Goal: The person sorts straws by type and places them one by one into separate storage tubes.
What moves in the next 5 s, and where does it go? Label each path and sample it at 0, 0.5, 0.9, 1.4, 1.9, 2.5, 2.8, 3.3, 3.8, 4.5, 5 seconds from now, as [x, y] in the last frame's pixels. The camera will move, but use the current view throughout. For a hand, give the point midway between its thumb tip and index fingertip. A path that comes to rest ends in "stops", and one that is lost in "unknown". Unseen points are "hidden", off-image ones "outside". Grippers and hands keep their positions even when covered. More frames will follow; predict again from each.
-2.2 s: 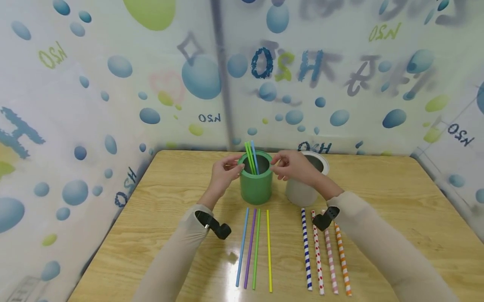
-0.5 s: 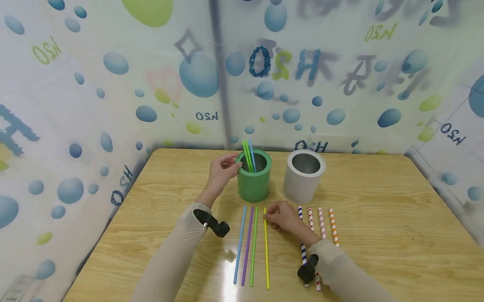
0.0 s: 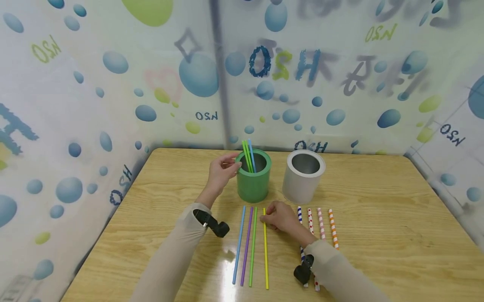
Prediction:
yellow plastic straw: [265, 248] [269, 249] [277, 247] [276, 247] [272, 239] [269, 225] [268, 208] [267, 192] [264, 162] [262, 138] [261, 134]
right hand: [260, 217] [260, 217] [262, 218] [264, 220] [261, 213] [261, 196] [265, 183] [264, 165] [263, 139] [259, 111] [260, 109]

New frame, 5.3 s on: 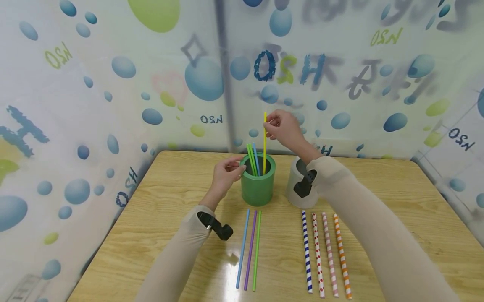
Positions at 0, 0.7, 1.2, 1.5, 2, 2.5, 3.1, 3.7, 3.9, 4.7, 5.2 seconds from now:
yellow plastic straw: [265, 144] [264, 157] [260, 159] stops
right hand: [261, 124] [259, 147] [255, 151] [254, 151] [254, 152] [262, 154] [270, 170] [264, 190] [260, 199] [257, 216] [256, 218]

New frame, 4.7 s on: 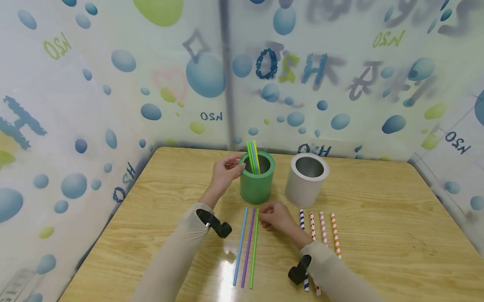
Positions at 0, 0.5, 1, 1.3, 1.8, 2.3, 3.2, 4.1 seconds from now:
green plastic straw: [255, 248] [255, 248] [255, 247] [256, 247] [266, 246] [267, 246] [268, 241] [269, 210]
right hand: [255, 214] [254, 216] [254, 217] [254, 217] [255, 217] [258, 219] [257, 210] [264, 181]

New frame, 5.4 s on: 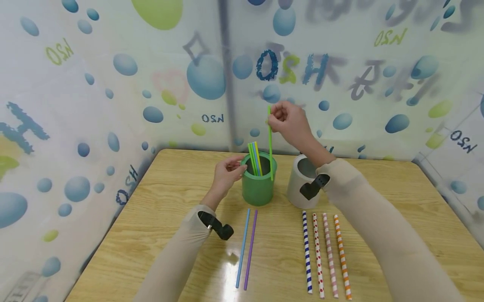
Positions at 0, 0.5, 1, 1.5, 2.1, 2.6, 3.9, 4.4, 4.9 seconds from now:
green plastic straw: [271, 144] [270, 135] [265, 149] [265, 157] [262, 160] [261, 159] hidden hidden hidden
right hand: [267, 116] [268, 108] [261, 128] [260, 144] [256, 149] [255, 148] [271, 172] [264, 187] [260, 196]

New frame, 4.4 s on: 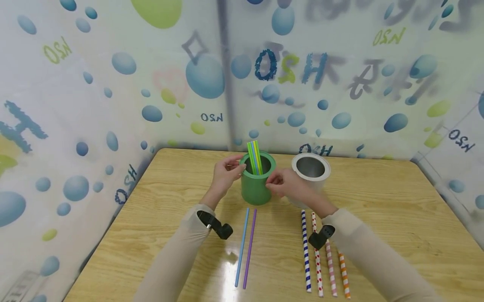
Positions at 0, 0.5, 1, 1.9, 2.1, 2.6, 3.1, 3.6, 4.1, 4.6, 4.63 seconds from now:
purple plastic straw: [250, 248] [250, 248] [250, 248] [250, 248] [250, 248] [250, 248] [249, 249] [264, 248] stops
right hand: [263, 186] [259, 195] [255, 202] [252, 217] stops

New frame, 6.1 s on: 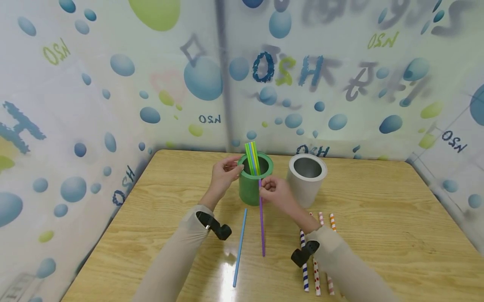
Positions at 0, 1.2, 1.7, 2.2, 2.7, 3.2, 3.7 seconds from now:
purple plastic straw: [262, 217] [264, 153] [264, 137] [261, 141] [262, 152] [261, 158] [260, 159]
right hand: [257, 189] [261, 125] [262, 109] [260, 118] [258, 138] [257, 148] [255, 149]

